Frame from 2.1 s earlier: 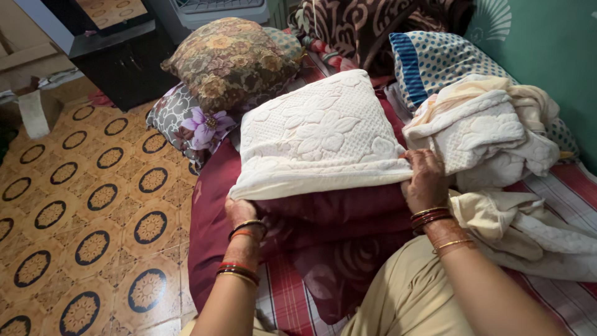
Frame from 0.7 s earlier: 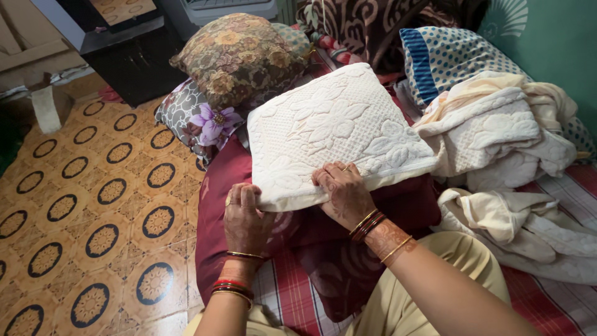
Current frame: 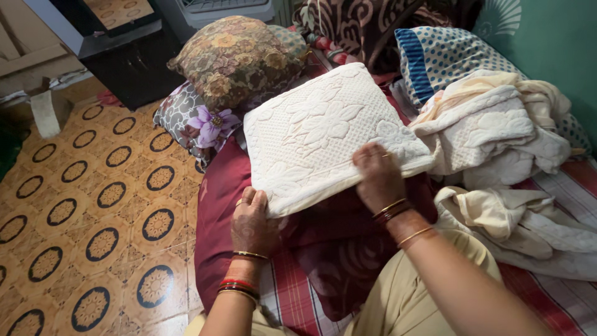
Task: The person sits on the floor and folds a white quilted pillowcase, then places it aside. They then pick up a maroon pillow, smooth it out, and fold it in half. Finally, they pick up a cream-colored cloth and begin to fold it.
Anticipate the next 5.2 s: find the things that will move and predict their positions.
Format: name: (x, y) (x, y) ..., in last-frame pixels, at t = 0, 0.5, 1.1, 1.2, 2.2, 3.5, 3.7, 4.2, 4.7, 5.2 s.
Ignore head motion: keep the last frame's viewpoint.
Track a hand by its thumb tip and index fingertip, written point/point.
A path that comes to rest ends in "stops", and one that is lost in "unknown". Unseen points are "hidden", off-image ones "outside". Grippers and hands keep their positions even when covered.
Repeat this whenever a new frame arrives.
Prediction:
left hand: (283, 211)/(265, 201) (285, 219)/(271, 206) (308, 210)/(284, 210) (307, 211)/(285, 211) (310, 228)/(293, 205) (292, 193)/(277, 194) (286, 196)/(265, 196) (297, 200)/(302, 204) (290, 192)/(284, 189) (287, 187)/(292, 186)
right hand: (365, 171)/(356, 159) (433, 162)/(439, 158) (424, 148)/(419, 140) (425, 150)/(420, 144) (426, 150)/(409, 137) (373, 175)/(367, 171) (364, 179)/(353, 178) (357, 176)/(342, 173) (342, 194)/(328, 199) (340, 187)/(335, 183)

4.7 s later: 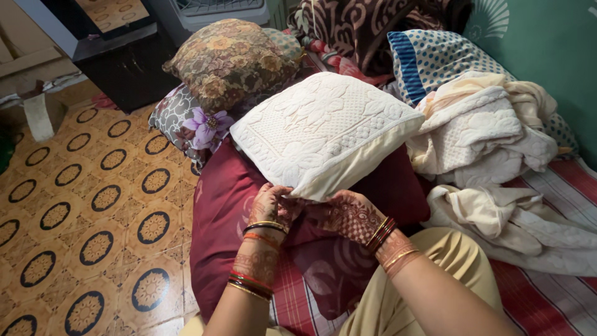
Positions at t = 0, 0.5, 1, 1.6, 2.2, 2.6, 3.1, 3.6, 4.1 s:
left hand: (286, 192)/(280, 189) (283, 187)/(287, 186) (325, 188)/(296, 148) (313, 209)/(312, 177) (338, 206)/(298, 165) (336, 209)/(298, 167) stops
right hand: (337, 193)/(323, 198) (335, 186)/(330, 183) (376, 167)/(375, 161) (337, 150)/(332, 120) (297, 164)/(290, 135) (369, 141)/(379, 110) (311, 143)/(317, 104) (328, 158)/(328, 131) (382, 133)/(400, 107)

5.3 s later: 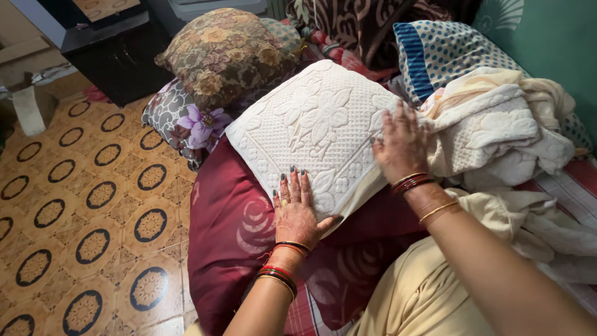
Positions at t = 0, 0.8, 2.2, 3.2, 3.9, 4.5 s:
white quilted cushion: (321, 140) (323, 137) (332, 137) (348, 146) (358, 146) (373, 142)
left hand: (338, 218)/(299, 172) (338, 218)/(299, 171) (312, 188)/(292, 161) (353, 212)/(346, 216) (297, 161)/(256, 151) (355, 158)/(325, 130)
right hand: (375, 143)/(384, 108) (365, 147)/(377, 114) (335, 170)/(334, 139) (355, 157)/(363, 129) (413, 160)/(434, 135) (471, 143)/(523, 123)

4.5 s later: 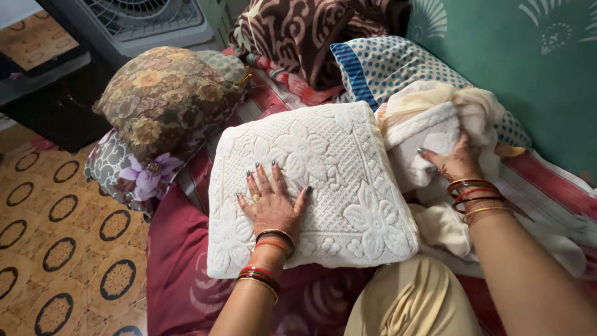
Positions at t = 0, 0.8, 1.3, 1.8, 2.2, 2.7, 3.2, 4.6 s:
white quilted cushion: (308, 187) (293, 206) (293, 206) (293, 206) (295, 193) (288, 190) (297, 194) (298, 198)
white quilted cushion cover: (422, 138) (297, 128) (269, 196) (220, 232) (141, 166) (156, 186) (125, 214) (125, 214)
cream cloth cover: (448, 231) (448, 231) (448, 231) (448, 231) (448, 231) (448, 231) (448, 231) (494, 236)
left hand: (307, 191)/(272, 166) (277, 161)/(267, 148) (228, 180)/(237, 175) (236, 211)/(219, 178) (134, 176)/(104, 167) (188, 201)/(157, 208) (214, 191)/(183, 179) (355, 216)/(349, 182)
right hand: (421, 155)/(465, 129) (311, 168)/(308, 140) (312, 186)/(313, 150) (251, 180)/(239, 167) (277, 193)/(268, 176) (273, 200)/(263, 177) (276, 206)/(264, 179) (438, 219)/(445, 203)

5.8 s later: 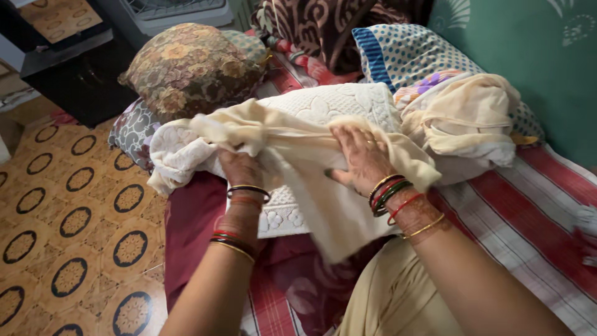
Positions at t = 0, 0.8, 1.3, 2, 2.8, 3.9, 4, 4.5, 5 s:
white quilted cushion: (317, 154) (317, 154) (316, 154) (317, 154) (320, 159) (337, 165) (337, 167) (340, 159) (339, 158)
cream cloth cover: (312, 163) (255, 151) (195, 127) (208, 141) (203, 143) stops
left hand: (234, 140)/(237, 127) (202, 128)/(216, 125) (170, 120)/(141, 91) (217, 184)/(196, 157) (281, 170)/(260, 149) (278, 180)/(230, 154) (279, 180)/(233, 154) (309, 157)/(290, 120) (333, 148)/(308, 121)
right hand: (330, 168)/(334, 126) (282, 144)/(284, 118) (293, 168)/(294, 136) (292, 169)/(294, 138) (304, 176)/(302, 145) (418, 159)/(433, 141) (436, 154)/(465, 119) (443, 154)/(470, 125) (435, 161)/(479, 120)

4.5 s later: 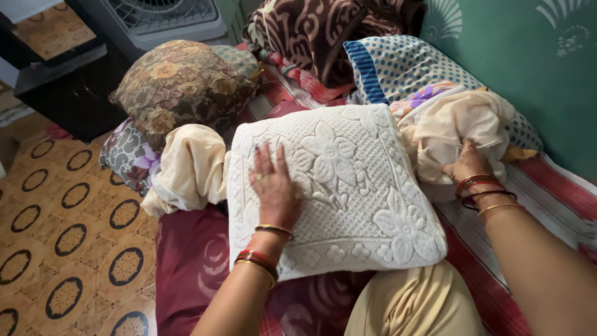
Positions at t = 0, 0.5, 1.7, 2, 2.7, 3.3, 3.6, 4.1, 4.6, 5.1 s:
white quilted cushion: (328, 189) (328, 187) (332, 184) (333, 185) (331, 184) (331, 182) (331, 183) (322, 191) (320, 194) (349, 195)
bundle of cream and white covers: (455, 133) (451, 135) (413, 86) (409, 86) (392, 61) stops
purple and mustard patterned cloth: (422, 96) (422, 96) (483, 137) (486, 127) (474, 97) (460, 98) stops
left hand: (298, 182)/(277, 145) (323, 171)/(297, 143) (325, 170)/(299, 143) (324, 173)/(298, 144) (323, 171)/(296, 144) (323, 173)/(298, 144) (323, 173)/(298, 144) (320, 173)/(297, 146) (255, 200)/(229, 182) (269, 195)/(232, 171)
right hand: (440, 169)/(466, 138) (432, 176)/(476, 133) (421, 132)/(474, 120) (433, 111)/(445, 108) (457, 125)/(494, 112) (416, 138)/(422, 147) (408, 145)/(413, 157) (382, 155)/(396, 140) (386, 180)/(407, 161) (426, 171)/(455, 146)

